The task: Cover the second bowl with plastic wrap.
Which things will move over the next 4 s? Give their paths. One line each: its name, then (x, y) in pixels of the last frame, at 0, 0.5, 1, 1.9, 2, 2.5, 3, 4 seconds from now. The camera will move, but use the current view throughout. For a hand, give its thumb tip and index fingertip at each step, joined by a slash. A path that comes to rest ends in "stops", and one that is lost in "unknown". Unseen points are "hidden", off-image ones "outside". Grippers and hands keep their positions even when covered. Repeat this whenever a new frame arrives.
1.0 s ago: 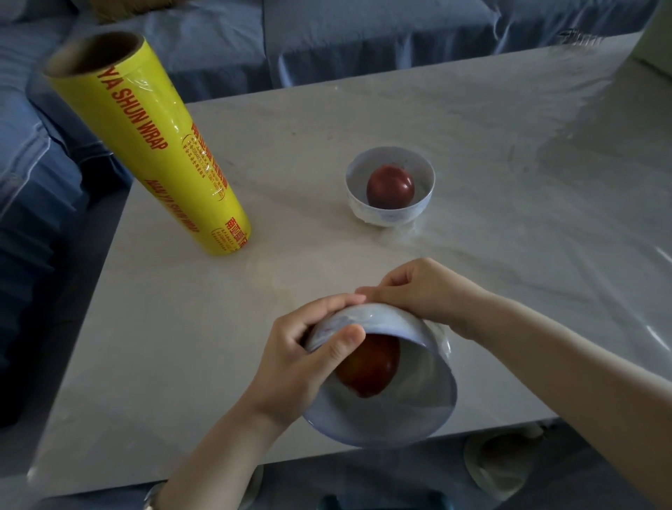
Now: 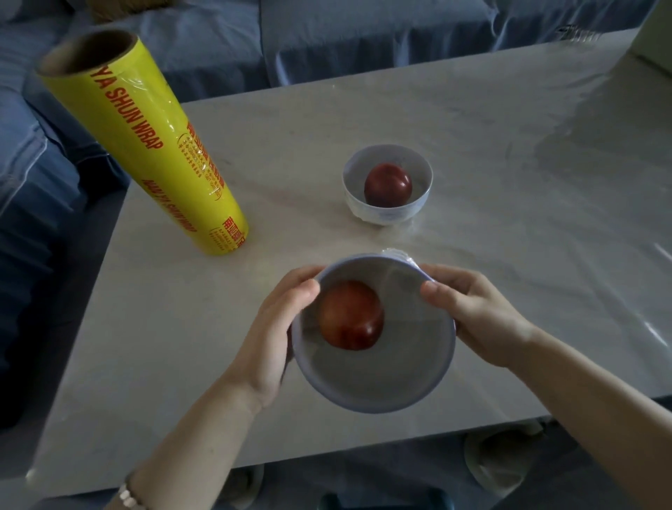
plastic-wrapped white bowl with red fruit: (374, 332) (372, 372) (379, 382) (366, 380) (366, 380) (371, 358) (366, 368) (377, 382)
left hand: (321, 285)/(339, 273) (349, 302)/(360, 308) (385, 343)/(366, 283) (350, 324)/(349, 296) (347, 323)/(347, 298) (343, 287)/(355, 293) (354, 309)/(352, 297) (377, 338)/(376, 307)
right hand: (428, 297)/(388, 278) (365, 279)/(369, 304) (371, 264)/(378, 277) (348, 347)/(338, 317) (355, 345)/(338, 319) (398, 315)/(379, 315) (376, 288)/(376, 301) (355, 280)/(374, 304)

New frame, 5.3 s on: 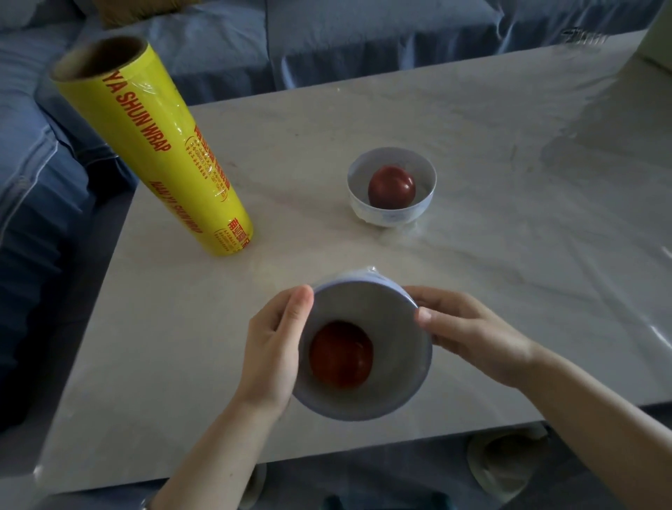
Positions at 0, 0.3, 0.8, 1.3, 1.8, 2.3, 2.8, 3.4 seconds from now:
plastic-wrapped white bowl with red fruit: (361, 346) (368, 359) (365, 388) (366, 394) (359, 376) (362, 361) (346, 325) (330, 273)
left hand: (304, 289)/(326, 305) (329, 290)/(351, 295) (332, 312)/(357, 337) (334, 316)/(361, 333) (338, 311)/(348, 308) (336, 283)/(351, 309) (287, 253)/(310, 287) (265, 241)/(291, 258)
right hand: (417, 316)/(375, 304) (399, 316)/(384, 295) (349, 295)/(358, 311) (365, 303)/(363, 323) (355, 285)/(355, 302) (355, 268)/(335, 276) (401, 267)/(359, 280) (373, 272)/(354, 270)

